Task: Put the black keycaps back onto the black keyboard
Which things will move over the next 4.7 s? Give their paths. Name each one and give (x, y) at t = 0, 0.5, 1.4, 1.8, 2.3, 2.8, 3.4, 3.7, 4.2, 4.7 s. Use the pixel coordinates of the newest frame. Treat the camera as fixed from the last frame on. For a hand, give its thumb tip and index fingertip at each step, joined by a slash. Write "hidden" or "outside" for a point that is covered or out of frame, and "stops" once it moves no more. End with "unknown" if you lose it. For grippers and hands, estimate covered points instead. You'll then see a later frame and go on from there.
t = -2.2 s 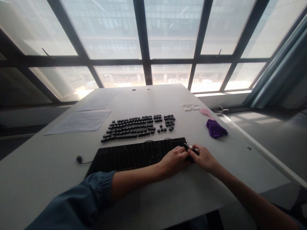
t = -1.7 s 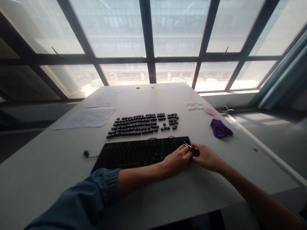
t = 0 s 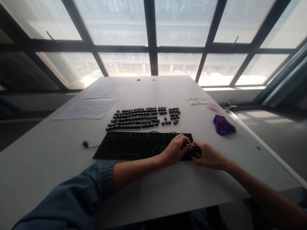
wire keycap puller with black handle: (196, 149) (195, 148) (195, 144) (194, 145) (204, 140) (198, 143) (200, 142) (211, 123) (193, 115) (187, 114)
left hand: (192, 147)/(191, 145) (192, 146)/(190, 143) (190, 143)/(189, 142) (182, 146)/(180, 142) (183, 146)/(181, 143) (183, 146)/(181, 142) (183, 145)/(180, 142) (182, 143)/(181, 140) (185, 119)/(182, 118) (183, 122)/(180, 119)
right hand: (194, 158)/(193, 153) (194, 155)/(193, 151) (193, 149)/(198, 150) (194, 147)/(198, 147) (196, 140)/(203, 147) (195, 146)/(201, 152) (198, 142)/(204, 147) (203, 123)/(208, 131) (187, 117)/(191, 121) (181, 117)/(186, 120)

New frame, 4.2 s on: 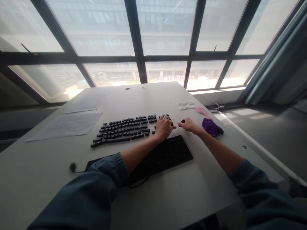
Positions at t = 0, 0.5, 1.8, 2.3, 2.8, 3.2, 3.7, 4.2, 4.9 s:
wire keycap puller with black handle: (183, 121) (178, 121) (180, 121) (187, 120) (189, 122) (190, 123) stops
left hand: (176, 126)/(173, 125) (174, 129)/(171, 127) (168, 129)/(166, 128) (109, 136)/(110, 140) (83, 145)/(83, 142) (80, 145)/(84, 137) (85, 149)/(88, 143) (87, 151)/(90, 147) (86, 133)/(89, 132)
right hand: (178, 124)/(182, 128) (173, 125)/(178, 127) (174, 124)/(179, 127) (183, 121)/(184, 123) (186, 123)/(189, 120) (188, 123)/(191, 118) (183, 130)/(182, 127) (178, 130)/(176, 128) (108, 125)/(106, 127)

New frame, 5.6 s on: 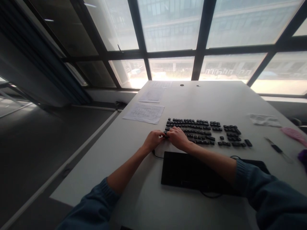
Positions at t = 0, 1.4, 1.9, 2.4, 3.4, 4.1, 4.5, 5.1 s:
black spacebar keycap: (187, 139) (187, 139) (187, 139) (187, 139) (184, 139) (189, 155) (193, 173) (193, 175)
small black keycap: (163, 136) (166, 178) (167, 179) (165, 178) (165, 178) hidden hidden hidden
small black keycap: (166, 135) (170, 178) (171, 179) (171, 180) (171, 177) stops
small black keycap: hidden (176, 141) (176, 141) (176, 141) (172, 138) (175, 171) (179, 179) (179, 181)
left hand: (165, 138)/(166, 137) (164, 181)/(167, 179) (164, 182)/(169, 181) (160, 176)/(163, 172) (172, 138)/(173, 136) (174, 171)/(175, 168) (178, 180)/(180, 180) (176, 181)/(179, 184)
right hand: (168, 137)/(168, 139) (174, 182)/(169, 180) (173, 184)/(168, 183) (176, 184)/(170, 180) (185, 142)/(184, 141) (194, 159)/(192, 158) (200, 178)/(196, 176) (202, 180)/(197, 179)

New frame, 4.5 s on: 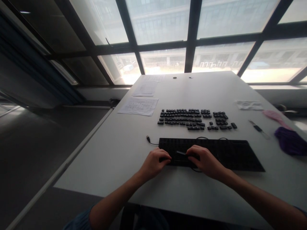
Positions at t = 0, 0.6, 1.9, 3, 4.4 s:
black spacebar keycap: (184, 154) (184, 156) (187, 162) hidden hidden
small black keycap: (190, 128) (190, 128) (190, 128) (190, 126) (205, 163)
small black keycap: (194, 128) (194, 128) (194, 128) (193, 125) (209, 162)
left hand: (170, 160)/(173, 160) (169, 162)/(172, 164) (179, 166)/(182, 163) (190, 128)/(190, 129) (207, 163)/(208, 164)
right hand: (190, 157)/(186, 156) (191, 158)/(187, 157) (194, 167)/(189, 163) (194, 127)/(194, 129) (209, 162)/(210, 167)

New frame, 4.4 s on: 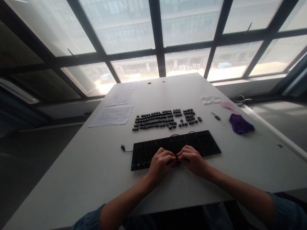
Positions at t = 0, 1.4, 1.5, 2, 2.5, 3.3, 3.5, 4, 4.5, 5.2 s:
small black keycap: (170, 128) (171, 127) (171, 127) (176, 140) (185, 155) stops
small black keycap: (174, 127) (175, 126) (174, 126) (180, 137) (187, 154) stops
left hand: (176, 160)/(178, 160) (171, 128)/(170, 127) (172, 128)/(172, 127) (177, 141)/(177, 140) (185, 156)/(186, 155) (184, 156)/(186, 155) (183, 154)/(185, 154) (186, 156)/(187, 157) stops
right hand: (179, 158)/(180, 162) (175, 125)/(175, 126) (174, 126)/(174, 127) (181, 137)/(180, 137) (189, 153)/(188, 155) (190, 154)/(188, 156) (190, 154)/(188, 156) (191, 154)/(189, 156) (191, 154)/(192, 160) (191, 153)/(190, 157)

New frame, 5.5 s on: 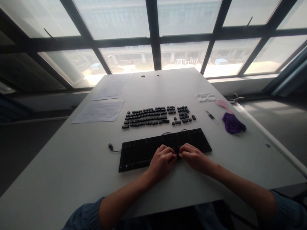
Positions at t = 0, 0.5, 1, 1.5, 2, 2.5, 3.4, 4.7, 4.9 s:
small black keycap: (173, 123) (174, 124) (176, 129) (187, 153) (187, 154) hidden hidden hidden hidden
small black keycap: (177, 123) (178, 123) (180, 126) (190, 152) (190, 152) hidden hidden hidden hidden
small black keycap: (180, 122) (180, 122) (180, 122) (180, 122) (180, 122) (180, 122) (183, 132) (189, 141) (191, 146)
wide black keycap: (185, 121) (185, 121) (185, 121) (185, 121) (185, 121) (185, 121) (189, 132) (200, 147) (198, 147)
left hand: (177, 158)/(178, 160) (175, 124)/(174, 122) (177, 130)/(177, 130) (187, 155)/(188, 154) (188, 154)/(185, 156) (179, 128)/(179, 127) (181, 134)/(181, 132) (188, 142)/(189, 140) (189, 147)/(191, 146)
right hand: (181, 156)/(182, 161) (179, 123)/(178, 124) (181, 127)/(180, 127) (191, 152)/(192, 154) (191, 153)/(192, 156) (187, 130)/(186, 130) (190, 132)/(188, 133) (201, 150)/(200, 150) (198, 150)/(197, 151)

